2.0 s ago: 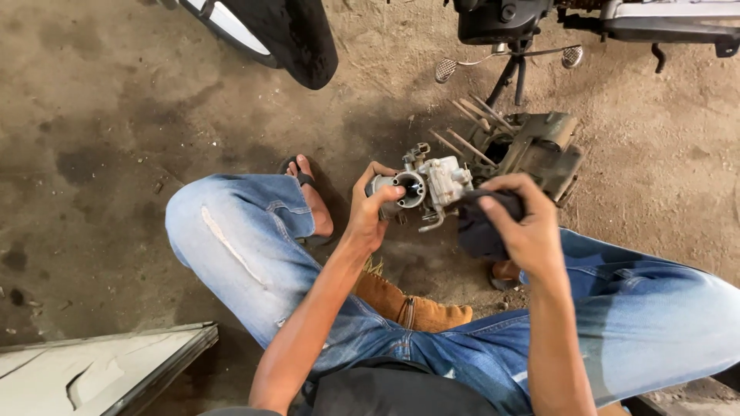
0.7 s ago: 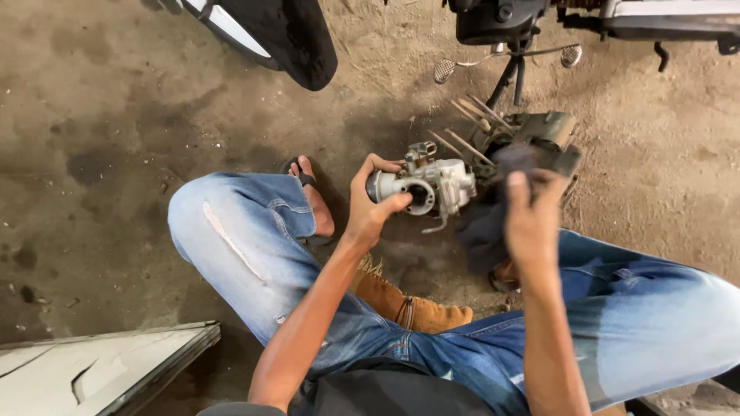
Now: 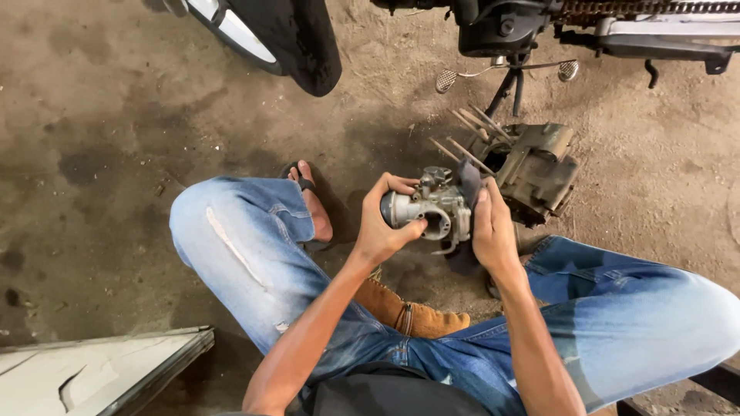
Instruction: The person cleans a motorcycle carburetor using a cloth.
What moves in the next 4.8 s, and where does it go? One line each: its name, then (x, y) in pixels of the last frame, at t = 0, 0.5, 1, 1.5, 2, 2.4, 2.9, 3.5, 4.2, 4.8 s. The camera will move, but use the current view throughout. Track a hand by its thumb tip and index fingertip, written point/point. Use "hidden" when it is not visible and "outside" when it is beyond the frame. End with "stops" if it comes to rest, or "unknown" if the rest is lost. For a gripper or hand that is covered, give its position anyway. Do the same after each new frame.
silver metal carburetor: (432, 211) (434, 209) (431, 212) (426, 206) (443, 213) (440, 195) (431, 205) (428, 204) (433, 202) (426, 213)
dark gray cloth: (467, 208) (526, 206) (464, 232) (455, 225) (471, 229) (485, 215) (462, 199) (466, 229) stops
left hand: (422, 223)/(409, 194) (417, 215)/(407, 192) (409, 214)/(405, 195) (411, 209)/(405, 192) (438, 239)/(429, 196) (444, 225)/(429, 173) (442, 234)/(428, 172) (437, 223)/(429, 175) (447, 228)/(436, 176) (439, 244)/(431, 186)
right hand: (483, 191)/(473, 182) (551, 169)/(525, 185) (479, 187)/(470, 215) (468, 192)/(463, 190) (490, 182)/(470, 177) (517, 171)/(481, 175) (462, 198)/(455, 172) (454, 216)/(451, 196) (464, 205)/(460, 193) (452, 216)/(456, 196)

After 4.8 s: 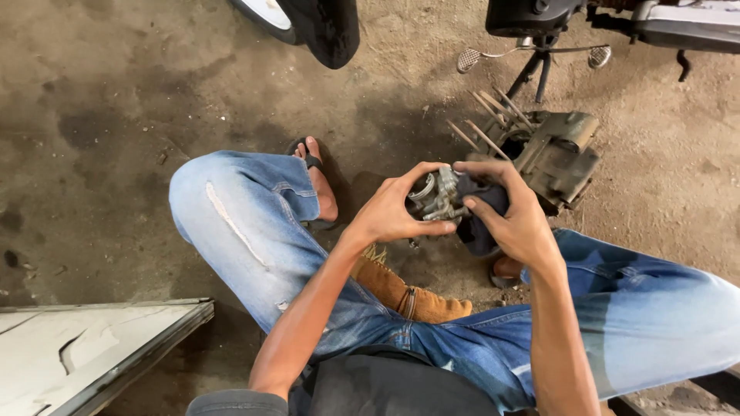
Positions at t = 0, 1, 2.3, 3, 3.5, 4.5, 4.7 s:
silver metal carburetor: (439, 196) (442, 197) (444, 186) (438, 172) (444, 178) (427, 172) (416, 165)
dark gray cloth: (481, 211) (487, 202) (515, 200) (458, 195) (506, 193) (462, 174) (460, 222)
left hand: (451, 229)/(446, 168) (457, 228)/(448, 171) (451, 226)/(439, 157) (446, 199)/(427, 148) (453, 203)/(431, 154) (440, 192)/(427, 147) (418, 179)/(410, 139)
right hand: (467, 201)/(473, 180) (463, 195)/(479, 184) (566, 166)/(548, 151) (451, 208)/(458, 188) (521, 172)/(529, 166) (456, 200)/(462, 172) (473, 206)/(472, 192)

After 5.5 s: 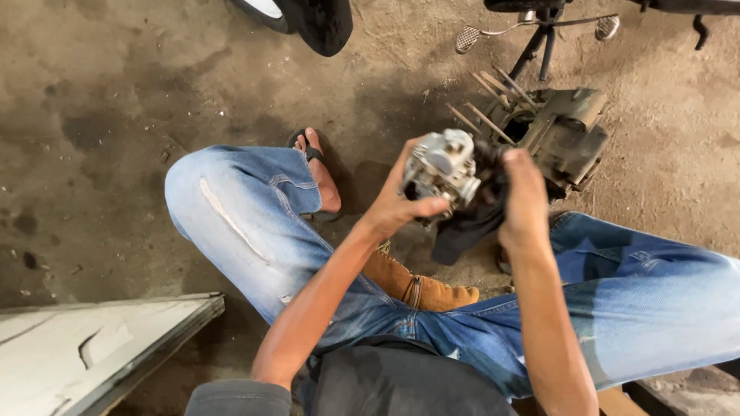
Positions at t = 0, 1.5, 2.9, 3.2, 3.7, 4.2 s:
silver metal carburetor: (441, 172) (438, 176) (449, 185) stops
dark gray cloth: (480, 208) (488, 204) (524, 183) (499, 187) (489, 182) (505, 191)
left hand: (442, 205)/(438, 141) (425, 184)/(435, 148) (453, 200)/(456, 161) (452, 201)/(452, 162) (456, 198)/(450, 162) (449, 191)/(451, 161)
right hand: (514, 153)/(501, 159) (505, 175)/(497, 163) (530, 157)/(539, 149) (483, 172)/(496, 160) (480, 164)/(497, 160) (498, 170)/(510, 166)

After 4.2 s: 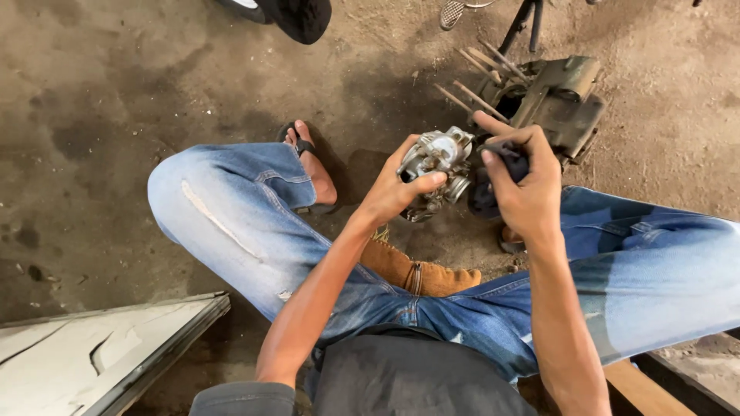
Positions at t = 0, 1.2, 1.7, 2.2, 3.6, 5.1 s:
dark gray cloth: (497, 173) (486, 170) (484, 160) (493, 170) (499, 171) (518, 176)
right hand: (488, 152)/(500, 146) (477, 148)/(489, 143) (471, 143)/(485, 143) (488, 146)/(503, 143) (496, 135)/(513, 144) (534, 130)/(545, 138)

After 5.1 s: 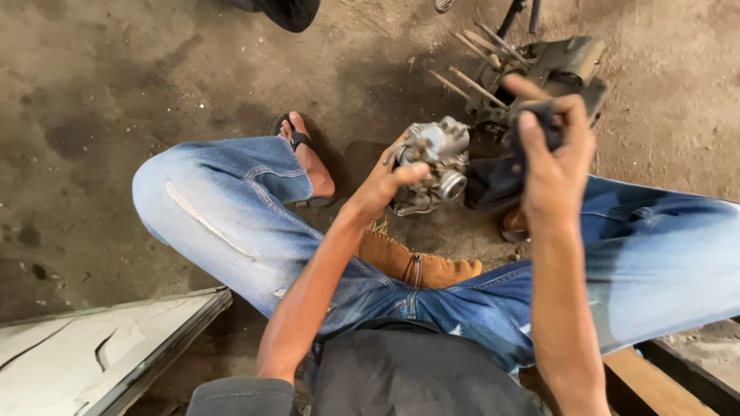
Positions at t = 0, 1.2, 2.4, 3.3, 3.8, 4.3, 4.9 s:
silver metal carburetor: (430, 165) (434, 174) (436, 173) (426, 161) (422, 159) (415, 150) (413, 146)
dark gray cloth: (510, 162) (510, 148) (493, 143) (508, 127) (493, 130) (543, 144) (465, 186)
left hand: (423, 169)/(436, 131) (411, 158)/(447, 170) (415, 149)/(453, 172) (376, 148)/(437, 151) (370, 166)/(426, 141) (396, 169)/(398, 112) (406, 157)/(404, 116)
right hand: (524, 112)/(536, 120) (507, 119)/(523, 112) (481, 124)/(508, 127) (522, 109)/(530, 105) (492, 142)/(502, 126) (553, 132)/(553, 138) (466, 178)/(486, 156)

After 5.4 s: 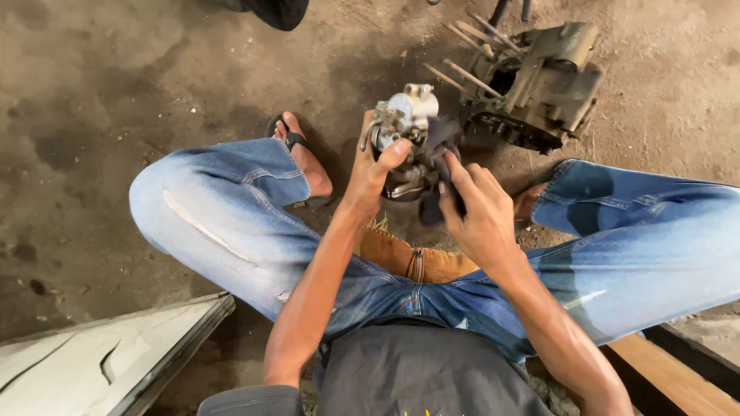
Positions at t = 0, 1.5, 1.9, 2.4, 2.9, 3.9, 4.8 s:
dark gray cloth: (439, 164) (448, 152) (469, 217) (459, 184) (476, 201) (459, 167) (507, 115)
left hand: (403, 145)/(399, 117) (384, 143)/(372, 124) (422, 156)/(391, 128) (423, 160)/(389, 124) (415, 154)/(409, 124) (381, 164)/(385, 101) (390, 156)/(385, 98)
right hand: (446, 191)/(449, 155) (443, 179)/(441, 157) (451, 190)/(441, 161) (454, 188)/(444, 165) (470, 191)/(455, 169) (470, 202)/(458, 167) (514, 139)/(516, 112)

